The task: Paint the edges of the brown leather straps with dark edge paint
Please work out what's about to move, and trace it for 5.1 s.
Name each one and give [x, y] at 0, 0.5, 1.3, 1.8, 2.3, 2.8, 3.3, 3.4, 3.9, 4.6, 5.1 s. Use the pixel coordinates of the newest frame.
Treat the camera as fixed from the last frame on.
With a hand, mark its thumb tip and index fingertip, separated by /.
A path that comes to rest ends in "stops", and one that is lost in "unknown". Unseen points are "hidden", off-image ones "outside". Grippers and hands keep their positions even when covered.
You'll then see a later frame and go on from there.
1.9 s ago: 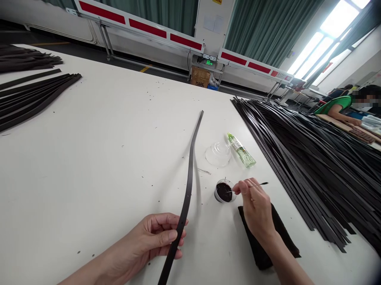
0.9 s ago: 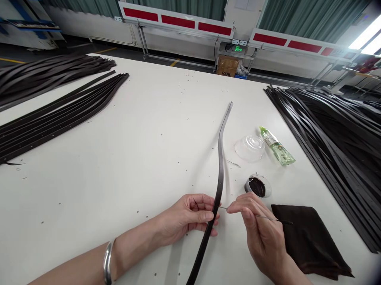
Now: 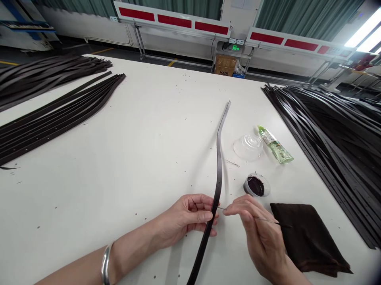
thin metal paint applicator: [253, 218] [250, 207] [274, 181] [279, 180] [271, 182] [290, 184] [260, 218] [257, 222] [254, 224] [251, 226] [248, 218]
right hand: [246, 215]/[228, 220] [221, 190]/[226, 191] [268, 177]/[263, 188] [271, 177]/[263, 187] [264, 179]/[260, 188] [288, 180]/[272, 189] [253, 216]/[236, 222] [248, 220]/[233, 224] [242, 219]/[227, 224] [239, 220]/[225, 224] [225, 202]/[233, 203]

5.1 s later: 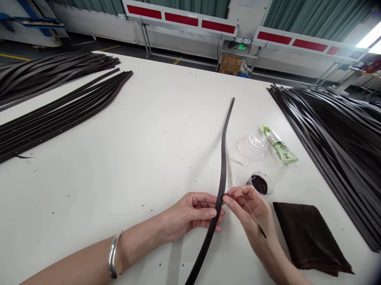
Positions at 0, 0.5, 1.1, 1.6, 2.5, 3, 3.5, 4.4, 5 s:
thin metal paint applicator: [251, 212] [291, 180] [274, 177] [288, 183] [259, 218] [257, 220] [274, 216] [288, 179] [275, 177]
right hand: [230, 196]/[237, 197] [278, 176]/[266, 168] [269, 175]/[262, 185] [291, 179]/[272, 189] [248, 214]/[236, 221] [245, 214]/[233, 220] [264, 209]/[244, 207] [281, 175]/[267, 176] [269, 174]/[263, 185]

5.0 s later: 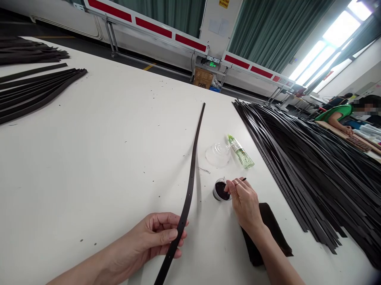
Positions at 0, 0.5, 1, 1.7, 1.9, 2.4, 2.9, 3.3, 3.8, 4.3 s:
brown leather strap: [190, 186] [189, 190] [189, 190] [189, 189] [187, 190] [186, 190] [184, 190] [183, 200] [183, 198] [187, 185]
thin metal paint applicator: [235, 184] [236, 209] [220, 231] [215, 233] [229, 234] [209, 259] [281, 239] [203, 232] [231, 220] [245, 185]
left hand: [181, 233]/[184, 228] [182, 235]/[186, 230] [181, 237]/[184, 232] [181, 235]/[186, 232] [179, 232]/[184, 225] [178, 233]/[183, 227] [178, 231]/[185, 221] [174, 243]/[183, 231] [172, 244]/[181, 234] [178, 224]/[184, 224]
right hand: [229, 183]/[226, 194] [234, 205]/[220, 217] [211, 227]/[195, 235] [206, 229]/[190, 237] [218, 230]/[203, 227] [199, 245]/[183, 237] [260, 242]/[263, 229] [189, 221]/[181, 230] [223, 194]/[206, 190] [239, 182]/[231, 192]

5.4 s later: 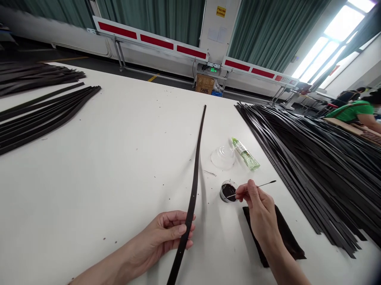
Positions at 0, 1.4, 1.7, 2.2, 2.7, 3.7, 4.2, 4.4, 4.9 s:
thin metal paint applicator: [251, 189] [220, 233] [228, 232] [216, 250] [285, 240] [255, 254] [267, 259] [239, 222] [223, 223]
left hand: [189, 227]/[193, 221] [191, 234]/[195, 229] [191, 232]/[194, 225] [186, 230]/[191, 221] stops
right hand: [250, 183]/[239, 195] [211, 227]/[197, 235] [218, 227]/[202, 232] [207, 248]/[192, 240] [266, 240]/[266, 221] [243, 235]/[232, 219] [255, 236]/[236, 216] [219, 216]/[206, 205] [211, 221]/[198, 230]

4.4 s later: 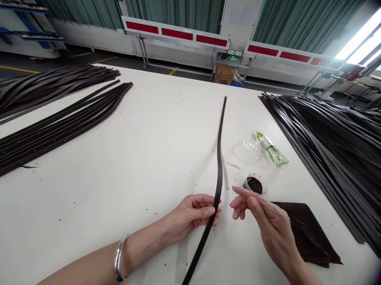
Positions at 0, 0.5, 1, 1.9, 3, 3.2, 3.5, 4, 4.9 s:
thin metal paint applicator: [271, 208] [252, 207] [247, 207] [258, 207] [273, 176] [268, 175] [266, 175] [286, 178] [253, 216]
right hand: [249, 201]/[236, 189] [239, 204]/[228, 210] [235, 205]/[225, 209] [244, 195]/[234, 192] [267, 173]/[261, 184] [260, 175]/[256, 185] [260, 175]/[255, 185] [285, 173]/[269, 181] [244, 213]/[232, 219]

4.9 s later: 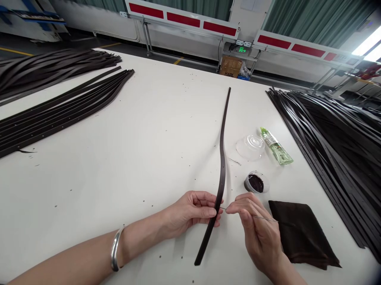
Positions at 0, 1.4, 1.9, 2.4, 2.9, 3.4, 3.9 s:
thin metal paint applicator: [255, 216] [243, 234] [282, 241] [309, 238] [249, 241] [293, 234] [296, 231]
right hand: [244, 213]/[231, 217] [234, 223]/[221, 215] [272, 231]/[256, 218] [295, 235]/[296, 215] [239, 233]/[227, 214] [272, 230]/[267, 210] [281, 231]/[269, 210]

